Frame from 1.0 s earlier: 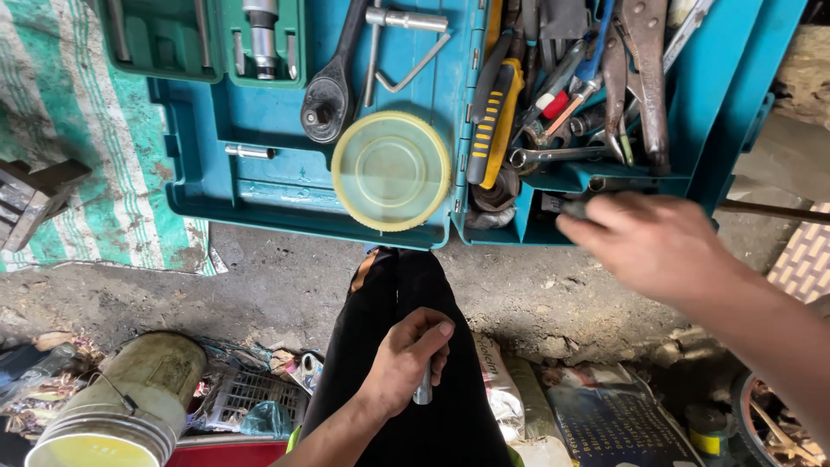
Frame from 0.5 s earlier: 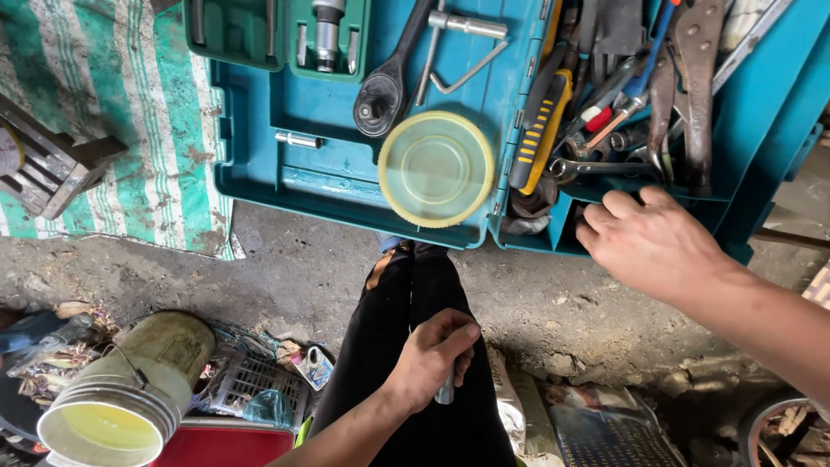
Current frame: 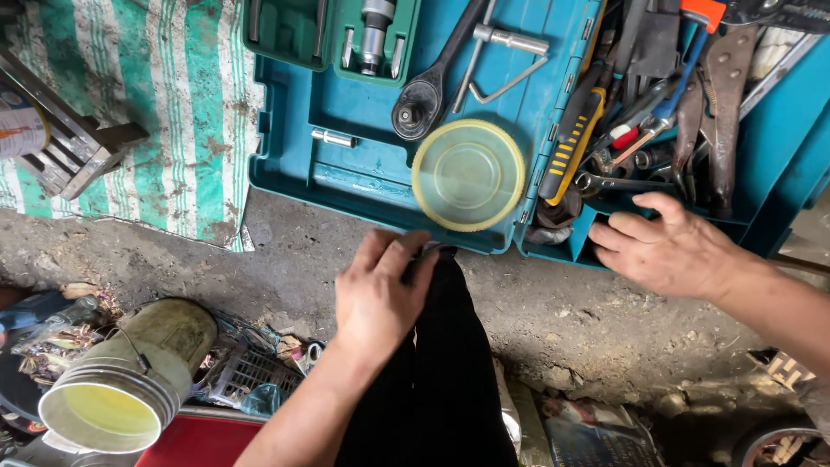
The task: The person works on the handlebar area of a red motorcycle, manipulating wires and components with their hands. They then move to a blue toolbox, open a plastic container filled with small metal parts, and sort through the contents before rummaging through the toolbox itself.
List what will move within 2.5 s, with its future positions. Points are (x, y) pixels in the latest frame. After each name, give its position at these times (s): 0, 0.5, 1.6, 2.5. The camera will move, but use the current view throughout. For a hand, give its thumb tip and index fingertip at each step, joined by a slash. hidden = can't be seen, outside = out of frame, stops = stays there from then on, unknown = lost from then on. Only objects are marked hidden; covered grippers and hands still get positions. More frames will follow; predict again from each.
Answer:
round yellowish plastic lid: (468, 175) (476, 169) (437, 218) (307, 150)
left hand: (431, 255)/(425, 239) (432, 222)/(445, 205) (409, 269)/(410, 257) (596, 327)/(585, 293)
right hand: (621, 238)/(611, 248) (615, 247)/(609, 249) (635, 263)/(613, 257) (638, 310)/(649, 282)

